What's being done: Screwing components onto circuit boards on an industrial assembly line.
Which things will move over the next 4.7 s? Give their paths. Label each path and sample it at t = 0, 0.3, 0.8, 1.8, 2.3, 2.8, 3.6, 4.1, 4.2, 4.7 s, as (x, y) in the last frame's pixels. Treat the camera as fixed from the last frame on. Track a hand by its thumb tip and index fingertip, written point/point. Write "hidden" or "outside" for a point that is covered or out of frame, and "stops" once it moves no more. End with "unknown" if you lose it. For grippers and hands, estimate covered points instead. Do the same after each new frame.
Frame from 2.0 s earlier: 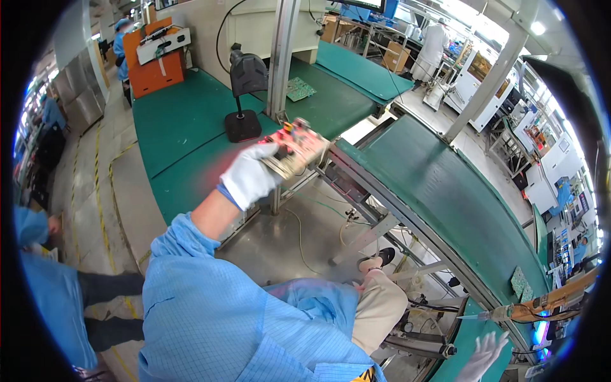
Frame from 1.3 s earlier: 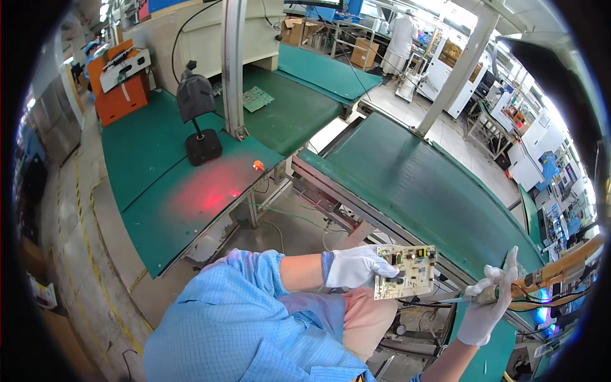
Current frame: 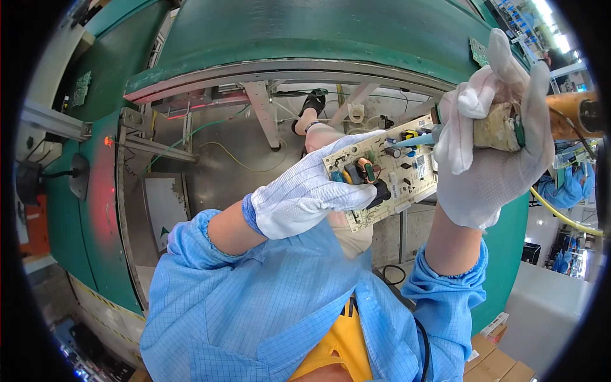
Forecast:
cream and green circuit board: (384, 173) (377, 171) (364, 180) (354, 179) (355, 183) (349, 174) (342, 165) (192, 43) (117, 35) (77, 87)
hanging glue dispenser with blue nozzle: (496, 127) (499, 129) (511, 124) (512, 137) (509, 135) (508, 133) (502, 131) (521, 155) (520, 154) (521, 178)
left hand: (374, 191)/(381, 146) (367, 187)/(376, 145) (352, 184)/(365, 151) (332, 175)/(351, 152) (334, 173)/(356, 151) (325, 160)/(343, 148) (317, 153)/(339, 132) (199, 59)/(206, 35) (148, 36)/(142, 15) (116, 83)/(104, 73)
right hand: (559, 109)/(493, 25) (557, 101)/(481, 25) (499, 96)/(493, 33) (519, 115)/(510, 56) (523, 124)/(513, 60) (527, 138)/(513, 63) (541, 160)/(517, 69) (553, 159)/(520, 87) (531, 136)/(508, 104) (483, 164)/(481, 166)

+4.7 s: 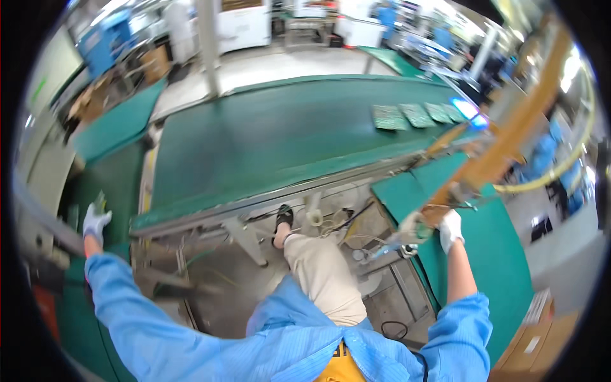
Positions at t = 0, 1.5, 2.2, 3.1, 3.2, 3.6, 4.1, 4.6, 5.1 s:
cream and green circuit board: (389, 117) (404, 124) (276, 118) (210, 149) (192, 170) (145, 241) (124, 291) (117, 302) (105, 293)
left hand: (131, 208)/(120, 196) (373, 128)/(385, 117) (266, 126)/(267, 123) (204, 171)/(208, 160) (183, 189)/(189, 176) (142, 258)/(150, 243) (133, 295)/(132, 277) (120, 305)/(118, 288) (102, 296)/(100, 288)
right hand: (450, 210)/(449, 212) (437, 214)/(440, 217) (438, 214)/(442, 217) (439, 211)/(443, 215) (440, 211)/(443, 215) (437, 209)/(439, 210) (444, 199)/(449, 204) (447, 196)/(451, 199) (448, 197)/(452, 200)

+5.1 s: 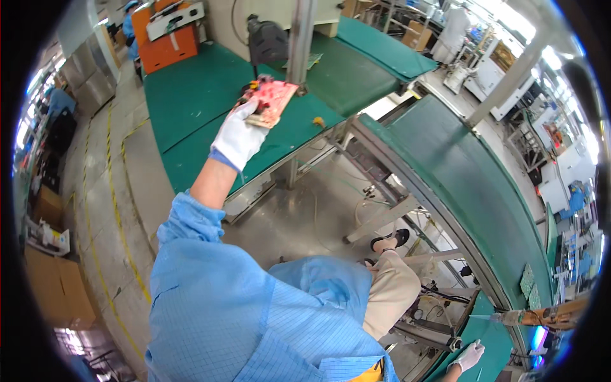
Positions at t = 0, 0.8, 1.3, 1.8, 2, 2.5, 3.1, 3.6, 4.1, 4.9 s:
cream and green circuit board: (266, 101) (437, 218) (453, 267) (438, 286) (435, 296) (432, 303) (428, 298) (423, 303) (424, 298) (426, 289)
hanging glue dispenser with blue nozzle: (513, 318) (515, 309) (511, 299) (516, 275) (515, 279) (511, 283) (514, 289) (511, 291) (512, 294) (511, 299)
left hand: (255, 99)/(259, 93) (422, 221)/(433, 215) (444, 272)/(455, 264) (439, 286)/(444, 283) (442, 295)/(446, 293) (441, 303)/(447, 296) (438, 294)/(443, 291) (442, 292)/(441, 294) (435, 284)/(439, 284) (430, 273)/(435, 273)
right hand: (479, 341)/(477, 345) (540, 312)/(541, 292) (533, 286)/(533, 262) (536, 283)/(541, 251) (530, 281)/(544, 257) (527, 278)/(536, 252) (528, 281)/(536, 256) (529, 287)/(537, 262) (529, 290)/(536, 266) (527, 295)/(534, 270)

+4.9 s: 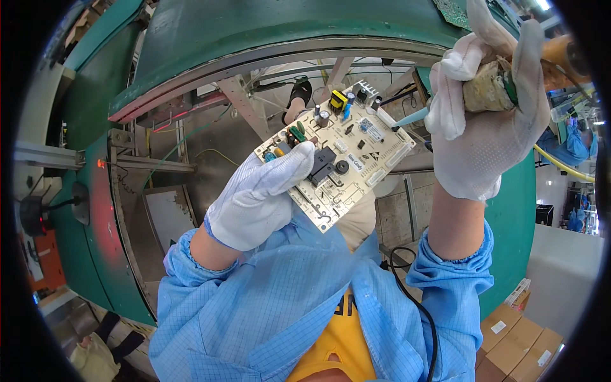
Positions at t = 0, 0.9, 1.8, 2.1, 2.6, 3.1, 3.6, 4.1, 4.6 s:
cream and green circuit board: (336, 156) (319, 147) (83, 104) (80, 111) (76, 122) stops
cream and green circuit board: (453, 11) (453, 11) (453, 11) (453, 11) (453, 11) (445, 9) (361, 9) (173, 87) (87, 217)
hanging glue dispenser with blue nozzle: (489, 89) (496, 77) (517, 110) stops
left hand: (298, 158)/(318, 136) (288, 165)/(296, 129) (86, 123)/(79, 116) (94, 80)/(90, 77) outside (444, 24)/(443, 0) outside (160, 118)/(173, 78) (91, 229)/(86, 206)

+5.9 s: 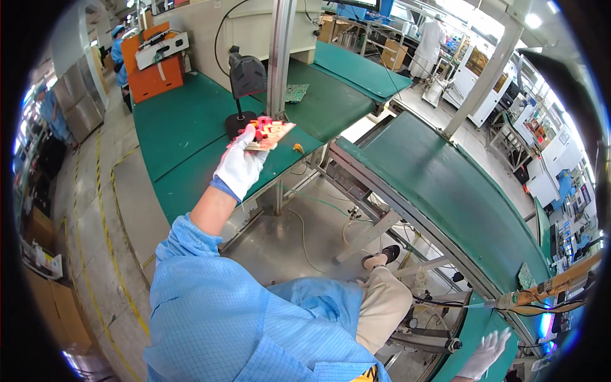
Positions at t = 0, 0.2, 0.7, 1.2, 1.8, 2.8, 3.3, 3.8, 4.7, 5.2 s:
cream and green circuit board: (266, 134) (312, 149) (402, 237) (431, 270) (435, 299) (431, 295) (433, 294) (434, 293) (429, 287) (427, 260)
hanging glue dispenser with blue nozzle: (507, 301) (507, 301) (503, 299) (499, 268) (496, 272) (499, 274) (500, 272) (500, 274) stops
left hand: (255, 124)/(260, 123) (299, 143)/(307, 136) (394, 248)/(407, 228) (428, 279)/(442, 268) (431, 303)/(435, 295) (428, 294)/(433, 292) unknown
right hand: (499, 309)/(501, 299) (522, 334)/(529, 312) (526, 284)/(530, 261) (523, 261)/(516, 235) (521, 267)/(508, 244) (520, 280)/(518, 255) (509, 275)/(518, 255) (517, 287)/(518, 264) (523, 298)/(517, 267) (526, 306)/(520, 268)

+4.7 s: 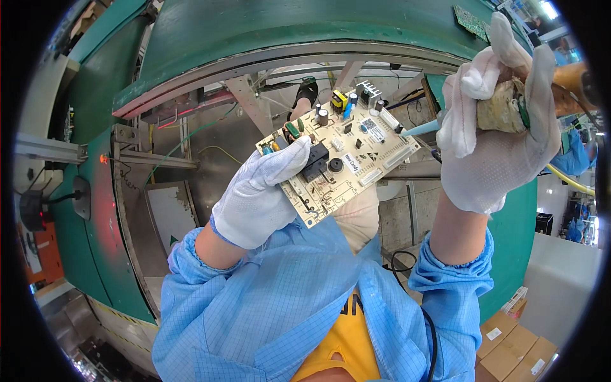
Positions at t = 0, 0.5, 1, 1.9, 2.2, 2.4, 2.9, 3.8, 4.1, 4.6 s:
cream and green circuit board: (338, 157) (286, 123) (239, 94) (76, 119) stops
cream and green circuit board: (471, 22) (471, 22) (471, 22) (471, 22) (471, 22) (523, 48) (563, 80) (519, 23) (199, 62) (93, 220)
hanging glue dispenser with blue nozzle: (501, 107) (507, 122) (511, 99) (536, 138) stops
right hand: (574, 124)/(509, 27) (584, 147)/(517, 27) (563, 126)/(517, 48) (480, 123)/(478, 132) (467, 118)/(464, 127) (476, 120)/(470, 129) (475, 121)/(470, 130) (482, 120)/(475, 125) (482, 115)/(477, 122) (482, 111)/(478, 117)

